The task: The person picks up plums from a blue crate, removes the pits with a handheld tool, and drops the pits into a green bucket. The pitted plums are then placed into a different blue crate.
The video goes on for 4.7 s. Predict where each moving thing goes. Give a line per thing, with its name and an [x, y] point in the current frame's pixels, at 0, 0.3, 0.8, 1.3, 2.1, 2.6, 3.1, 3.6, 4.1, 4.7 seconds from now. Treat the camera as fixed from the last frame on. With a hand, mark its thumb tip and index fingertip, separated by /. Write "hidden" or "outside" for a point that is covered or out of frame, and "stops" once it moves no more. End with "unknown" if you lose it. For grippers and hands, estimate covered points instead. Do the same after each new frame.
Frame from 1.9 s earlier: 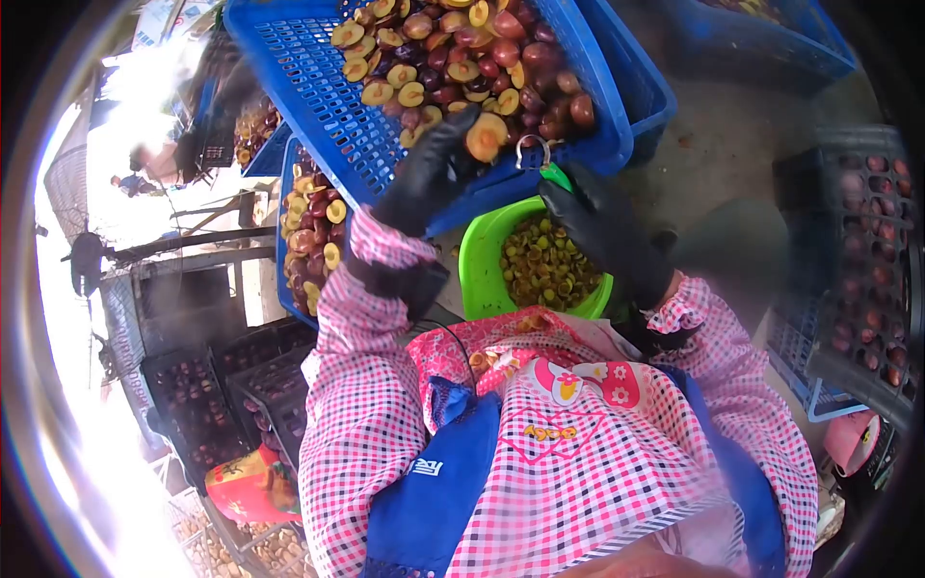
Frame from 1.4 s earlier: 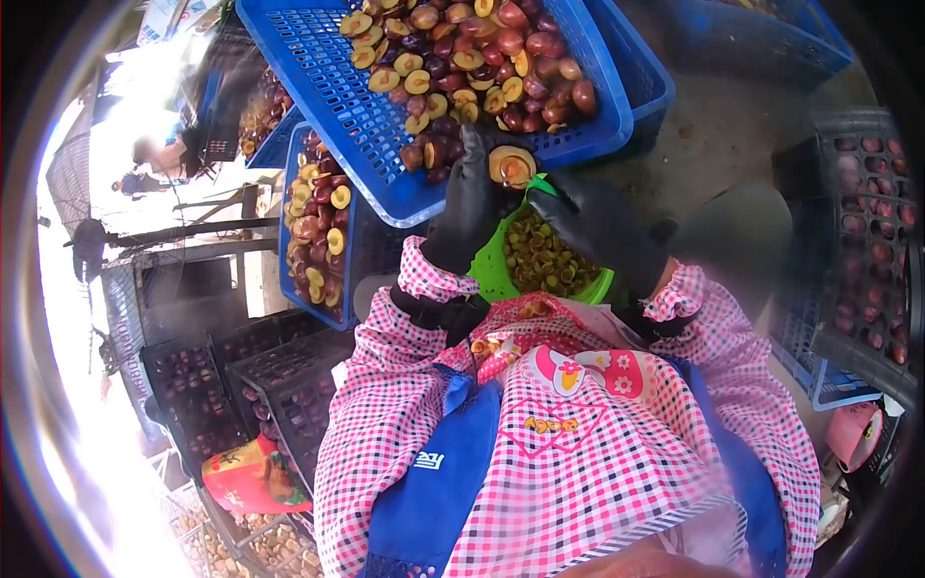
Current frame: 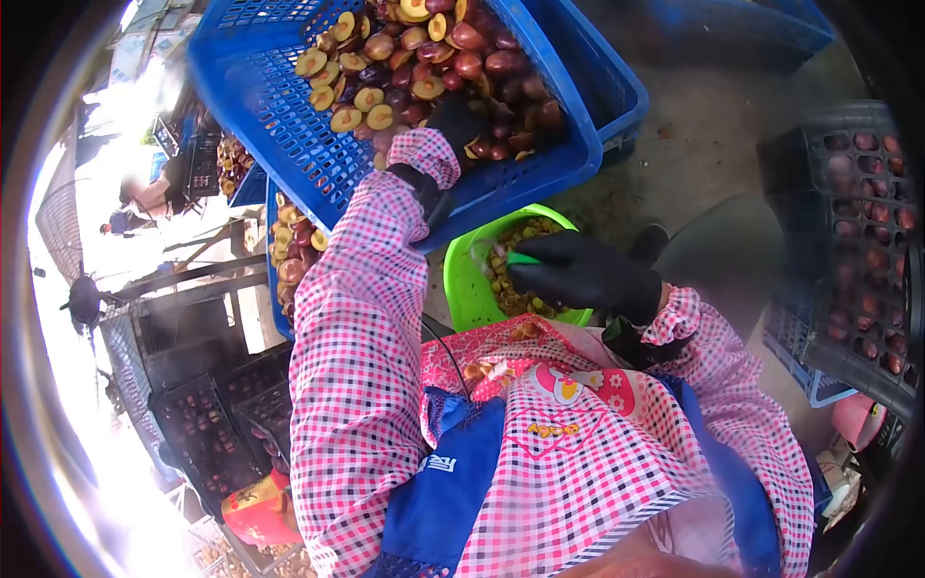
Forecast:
green-handled pitting tool: [509, 259] [521, 198] [510, 212] [521, 246] [504, 268] [507, 261] [552, 166] [523, 206] [526, 211] [501, 269]
handful of plum halves: hidden [454, 129] [491, 203] [498, 209] [461, 250] hidden hidden hidden hidden hidden
plum half: hidden hidden hidden hidden hidden hidden [487, 112] [504, 191] [517, 192] hidden
left hand: [491, 129]/[489, 109] [468, 125]/[480, 119] [445, 180]/[502, 198] [444, 179]/[517, 189] [438, 213]/[468, 244] [410, 97]/[386, 91] [477, 106]/[494, 105] [467, 156]/[520, 174] [463, 143]/[531, 167] [492, 83]/[483, 62]
right hand: [515, 280]/[508, 277] [518, 229]/[525, 224] [511, 231]/[517, 226] [528, 239]/[531, 291] [486, 303]/[485, 273] [497, 294]/[491, 232] [551, 187]/[547, 180] [524, 225]/[525, 210] [528, 224]/[529, 245] [512, 286]/[504, 280]

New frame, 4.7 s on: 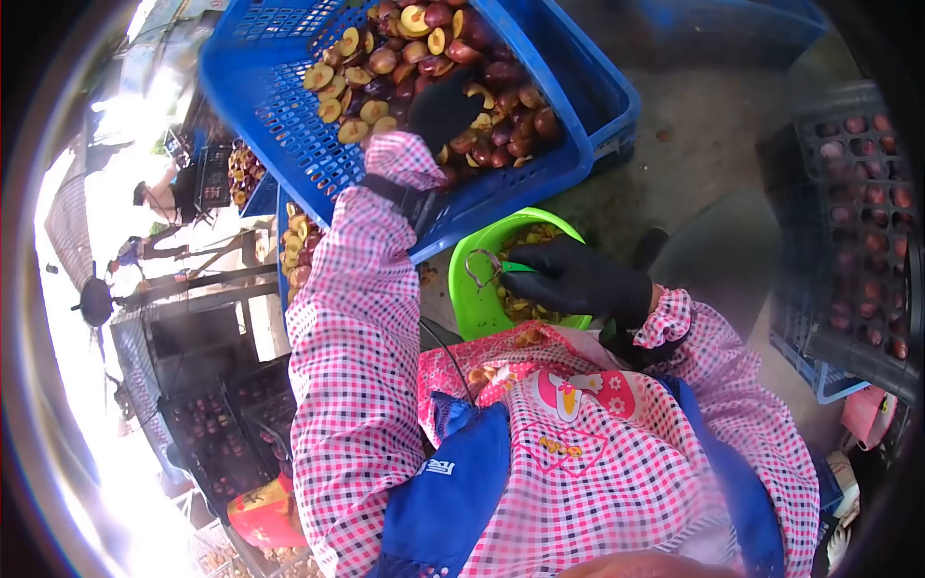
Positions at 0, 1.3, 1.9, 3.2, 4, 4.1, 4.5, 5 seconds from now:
green-handled pitting tool: [500, 267] [507, 219] [515, 256] [528, 181] [508, 216] [514, 232] [493, 294] [511, 268]
plum half: hidden hidden hidden [469, 140] [501, 197] [503, 191] [428, 137] [434, 144]
left hand: [489, 90]/[481, 71] [442, 182]/[495, 184] [471, 207]/[507, 191] [473, 135]/[484, 130] [457, 159]/[510, 179] [458, 160]/[516, 173] [409, 98]/[440, 106] [431, 125]/[441, 109]
right hand: [509, 283]/[504, 279] [510, 239]/[514, 229] [520, 241]/[525, 291] [527, 199]/[528, 202] [510, 244]/[514, 249] [520, 231]/[518, 265] [501, 305]/[495, 297] [518, 284]/[524, 270]

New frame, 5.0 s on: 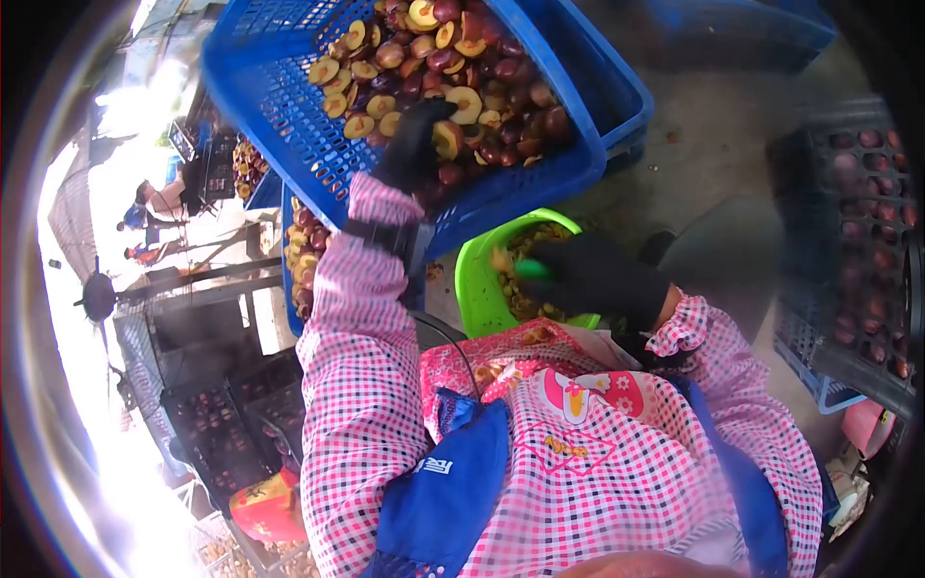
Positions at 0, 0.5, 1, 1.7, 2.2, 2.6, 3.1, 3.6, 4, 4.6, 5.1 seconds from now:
green-handled pitting tool: [523, 266] [520, 214] [519, 231] [497, 271] [511, 233] [525, 198] [523, 211] [526, 232] [508, 260] [531, 208] [520, 204]
plum half: [447, 140] [498, 252] [499, 263] hidden hidden hidden hidden hidden hidden hidden hidden
plum half: [462, 105] [499, 207] [507, 219] hidden hidden hidden hidden hidden hidden hidden hidden
plum half: hidden hidden hidden hidden hidden [493, 179] [505, 198] [518, 190] [478, 145] [441, 107] [484, 239]
left hand: [444, 121]/[454, 105] [467, 187]/[507, 189] [464, 180]/[516, 198] [256, 199]/[256, 207] [449, 90]/[432, 84] [473, 169]/[495, 157] [469, 167]/[515, 184] [462, 146]/[527, 162] [455, 83]/[426, 78] [461, 96]/[451, 72] [475, 186]/[501, 176]
right hand: [530, 282]/[536, 268] [524, 233]/[532, 219] [522, 241]/[535, 258] [514, 281]/[529, 310] [522, 246]/[524, 272] [526, 217]/[532, 214] [521, 229]/[525, 225] [536, 234]/[542, 283] [515, 276]/[512, 291] [539, 232]/[533, 250] [523, 221]/[530, 212]

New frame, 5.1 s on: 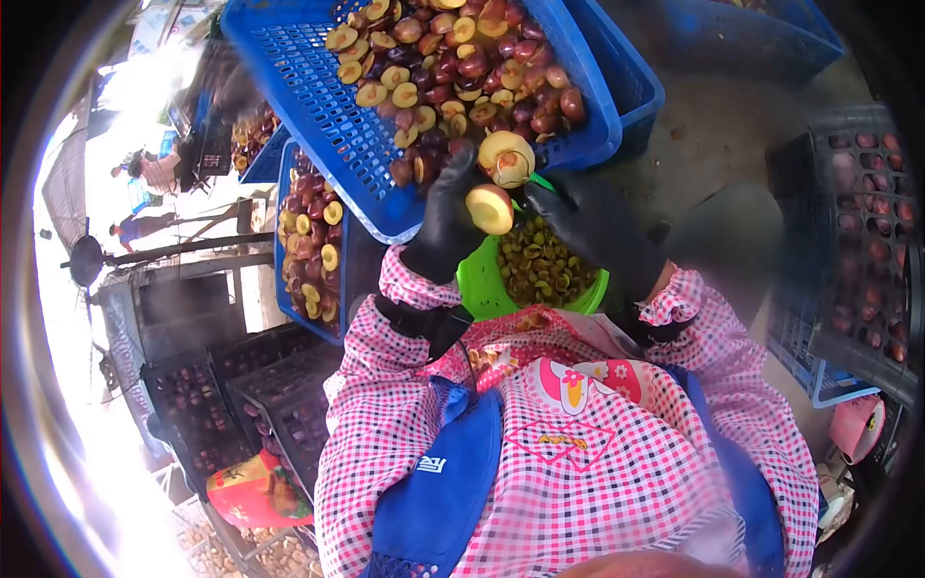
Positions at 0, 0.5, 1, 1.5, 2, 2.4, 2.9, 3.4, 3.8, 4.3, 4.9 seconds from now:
green-handled pitting tool: [530, 176] [530, 189] [497, 253] [484, 231] [494, 249] [530, 210] [521, 216] [512, 212] [498, 218] [485, 221] [495, 217]
plum half: [490, 210] [511, 230] [486, 223] [473, 285] hidden hidden hidden hidden hidden hidden hidden
plum half: [506, 158] [515, 177] [493, 174] hidden hidden hidden hidden hidden hidden hidden hidden
left hand: [485, 154]/[513, 147] [475, 148]/[520, 157] [455, 138]/[498, 170] [478, 209]/[499, 227] [276, 176]/[262, 176] [335, 187]/[328, 170] [301, 174]/[298, 156] [300, 211]/[295, 197] [287, 264]/[283, 254] [301, 262]/[294, 251] [312, 238]/[292, 223]
right hand: [533, 193]/[539, 186] [530, 201]/[530, 203] [522, 262]/[518, 281] [482, 255]/[486, 225] [484, 279]/[479, 236] [508, 233]/[501, 201] [490, 232]/[510, 200] [488, 229]/[505, 200] [484, 234]/[485, 211] [477, 242]/[470, 211] [474, 233]/[479, 203]

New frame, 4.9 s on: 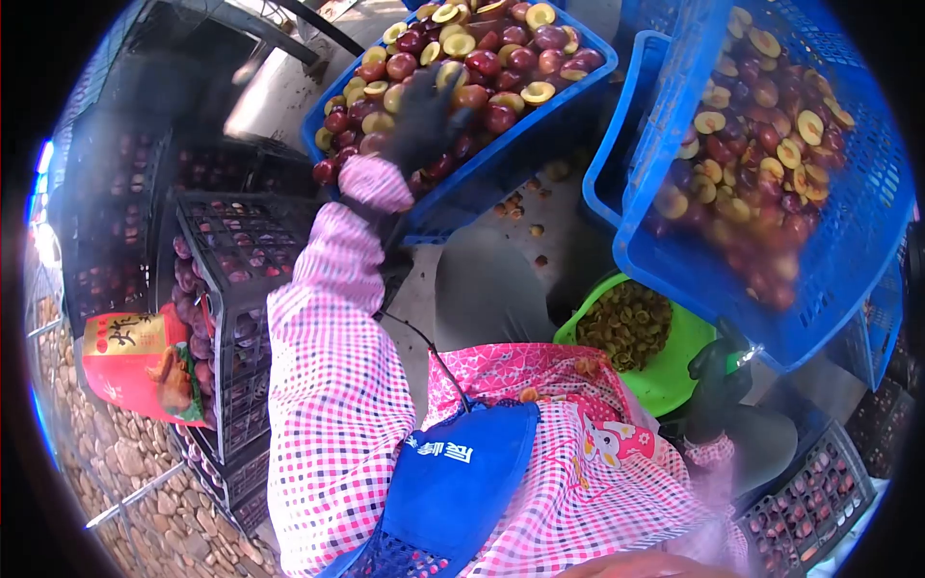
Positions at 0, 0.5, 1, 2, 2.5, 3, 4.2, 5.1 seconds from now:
green-handled pitting tool: [740, 358] [748, 365] [779, 388] [815, 309] [816, 293] [789, 335] [715, 354] [738, 332]
blue perforated crate of plum halves: [759, 171] [759, 171] [759, 171] [790, 142] [782, 162] [807, 262] stops
plum half: hidden hidden hidden hidden hidden [771, 258] [742, 368] [714, 327]
plum half: hidden hidden hidden hidden [709, 229] [709, 229] [709, 229] [717, 274]
left hand: [466, 106]/[461, 67] [556, 20]/[549, 7] [786, 125]/[781, 104] unknown
right hand: [715, 346]/[725, 321] [726, 358]/[737, 333] [771, 377]/[782, 361] [808, 294]/[813, 296] [805, 280]/[808, 286] [780, 348]/[782, 336] [718, 369]/[700, 370] [734, 350]/[732, 332]

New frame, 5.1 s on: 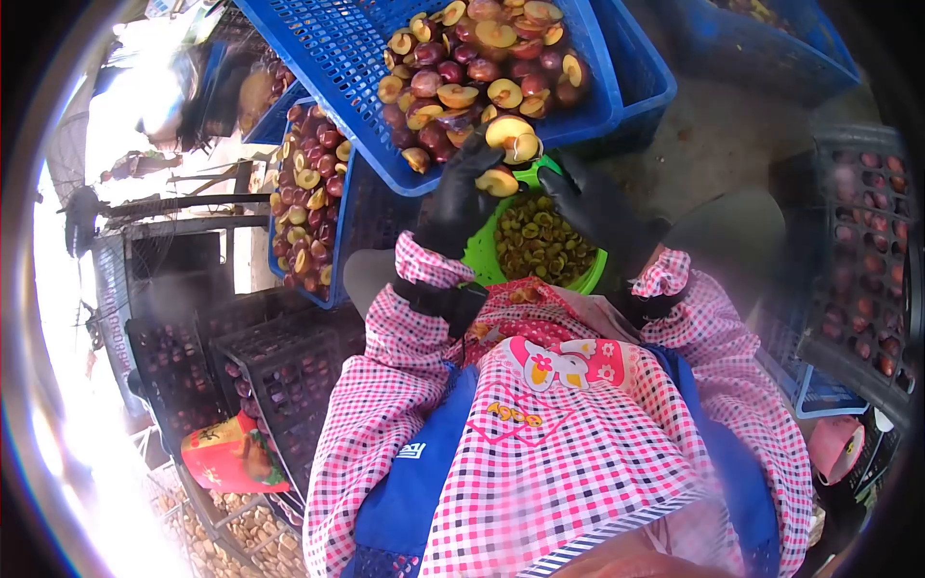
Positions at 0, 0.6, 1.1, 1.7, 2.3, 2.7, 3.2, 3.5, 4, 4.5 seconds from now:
green-handled pitting tool: [539, 162] [532, 180] [520, 207] [513, 185] [528, 171] [525, 179] [528, 207] [510, 244] [551, 152] [539, 166]
plum half: [497, 182] [512, 210] [492, 201] hidden hidden hidden hidden hidden hidden hidden
plum half: [512, 140] [518, 166] [522, 159] hidden hidden hidden hidden hidden hidden hidden
plum half: hidden hidden hidden hidden [504, 154] [511, 165] [518, 168] [465, 145] [487, 171] [512, 203]
plum half: hidden hidden hidden hidden [503, 94] [503, 94] [503, 94] [503, 94] [511, 122] [518, 152]
left hand: [495, 145]/[504, 122] [487, 141]/[519, 147] [490, 133]/[519, 141] [463, 87]/[437, 84] [477, 133]/[498, 122] [483, 139]/[517, 133] [484, 135]/[527, 149] [472, 118]/[476, 124] [524, 97]/[504, 88] [493, 130]/[526, 146]
right hand: [543, 179]/[547, 167] [531, 192]/[541, 190] [531, 197]/[547, 242] [523, 196]/[527, 228] [531, 188]/[541, 180] [524, 193]/[534, 191] [533, 196]/[533, 231] [519, 242]/[524, 257] [546, 180]/[541, 190] [542, 181]/[543, 170]

